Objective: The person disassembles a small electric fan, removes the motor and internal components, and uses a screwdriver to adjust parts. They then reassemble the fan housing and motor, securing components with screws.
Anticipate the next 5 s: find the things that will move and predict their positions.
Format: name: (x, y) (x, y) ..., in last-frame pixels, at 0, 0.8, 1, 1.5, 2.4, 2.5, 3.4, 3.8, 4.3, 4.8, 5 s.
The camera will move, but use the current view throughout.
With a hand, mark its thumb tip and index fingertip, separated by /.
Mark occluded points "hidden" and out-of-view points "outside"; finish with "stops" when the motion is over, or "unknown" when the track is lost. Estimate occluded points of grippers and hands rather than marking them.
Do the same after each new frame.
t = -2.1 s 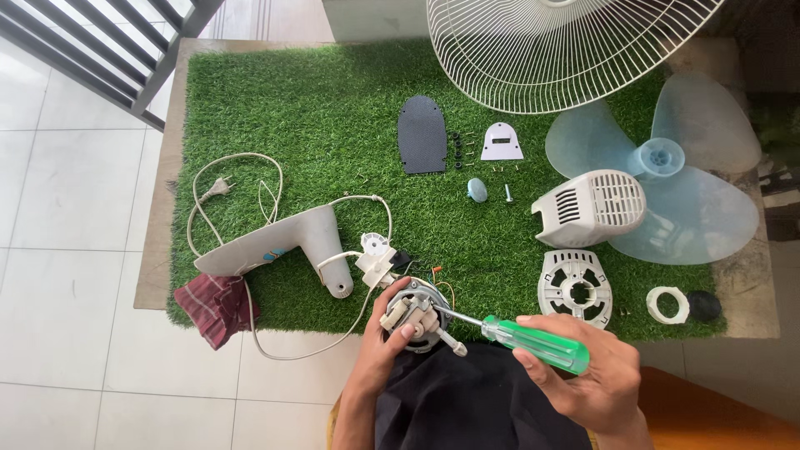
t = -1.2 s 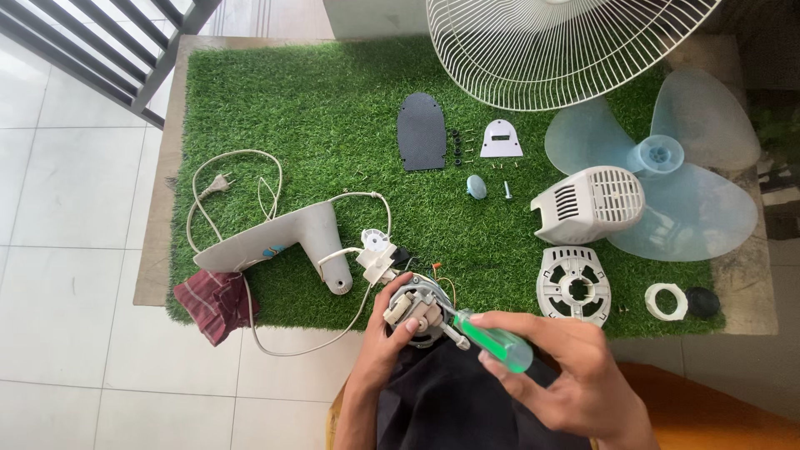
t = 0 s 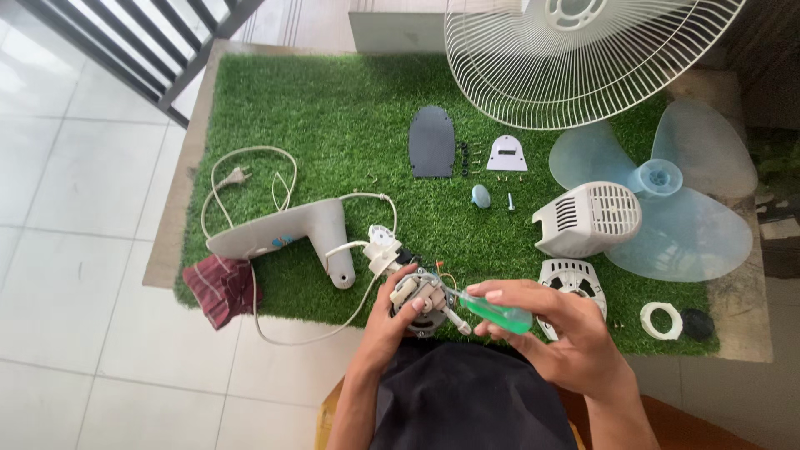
green-handled screwdriver: (485, 307) (497, 323) (500, 326) (487, 313) (482, 302) (473, 302) (449, 281) (431, 270) (417, 270) (428, 257) (428, 258)
left hand: (420, 303)/(416, 268) (417, 309)/(415, 270) (423, 311)/(418, 271) (432, 315)/(424, 272) (422, 300)/(419, 266) (420, 299)/(418, 265) (405, 283)/(412, 261) (395, 281)/(404, 258) (393, 284)/(402, 264) (398, 283)/(404, 257) (398, 281)/(405, 256)
right hand: (494, 335)/(496, 298) (482, 347)/(504, 312) (487, 355)/(492, 315) (467, 338)/(486, 294) (450, 340)/(449, 292) (462, 331)/(447, 295) (426, 305)/(442, 269) (424, 288)/(422, 258) (428, 293)/(409, 258) (418, 283)/(413, 244) (430, 290)/(414, 240)

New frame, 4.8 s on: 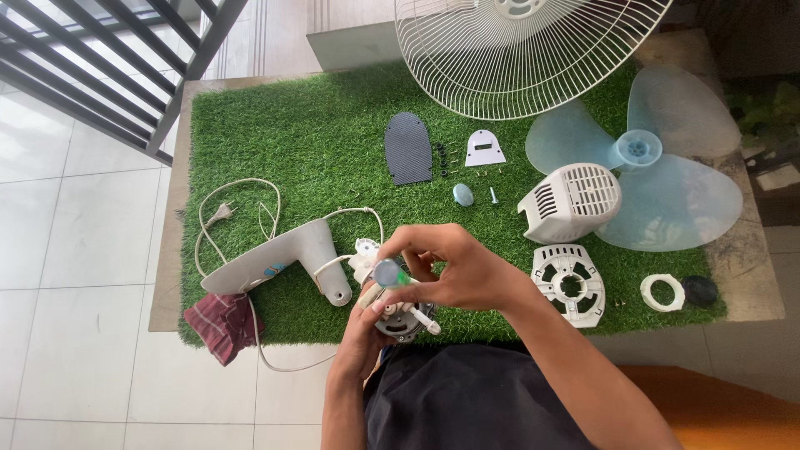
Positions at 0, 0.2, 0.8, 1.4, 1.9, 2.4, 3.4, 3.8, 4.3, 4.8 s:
green-handled screwdriver: (391, 275) (391, 276) (404, 278) (427, 278) (413, 285) (394, 259) (383, 247) (385, 245) stops
fan motor assembly: (399, 311) (399, 311) (399, 311) (402, 298) (381, 287) (390, 288) (397, 286) (402, 283) stops
white plastic fan stand: (282, 251) (282, 251) (282, 251) (287, 249) (290, 252) (273, 255) (249, 270) stops
left hand: (380, 300)/(388, 271) (381, 298)/(389, 271) (386, 304)/(392, 276) (389, 290)/(399, 270) (344, 265)/(365, 258) (366, 262)/(386, 256) (375, 259)/(387, 242) (382, 256)/(393, 248) stops
right hand: (385, 302)/(374, 264) (397, 307)/(375, 260) (397, 310)/(383, 272) (406, 316)/(414, 273) (389, 317)/(392, 285) (367, 280)/(370, 228) (381, 261)/(351, 213) (371, 259)/(360, 213) (381, 259)/(352, 210) (376, 262)/(348, 219)

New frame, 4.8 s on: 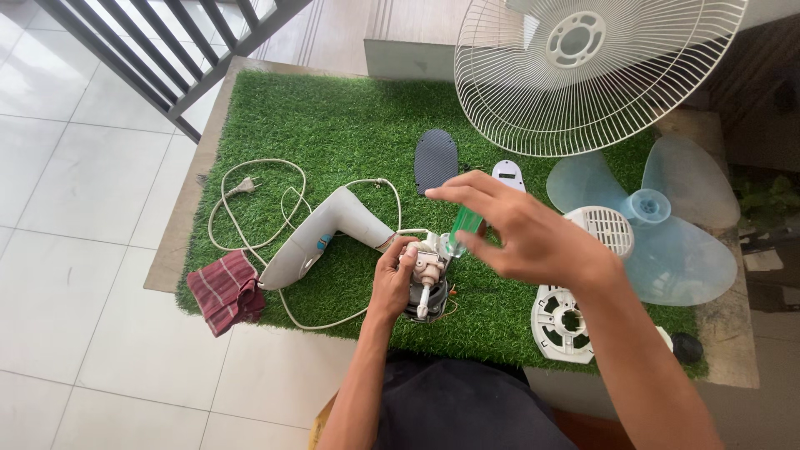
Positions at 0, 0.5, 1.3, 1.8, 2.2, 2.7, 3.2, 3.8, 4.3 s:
right hand: (444, 241)/(430, 197) (444, 246)/(433, 206) (454, 247)/(440, 212) (442, 229)/(452, 202) (452, 238)/(447, 203) (450, 236)/(447, 206) (455, 245)/(432, 210) (446, 247)/(433, 212) (450, 238)/(447, 209)

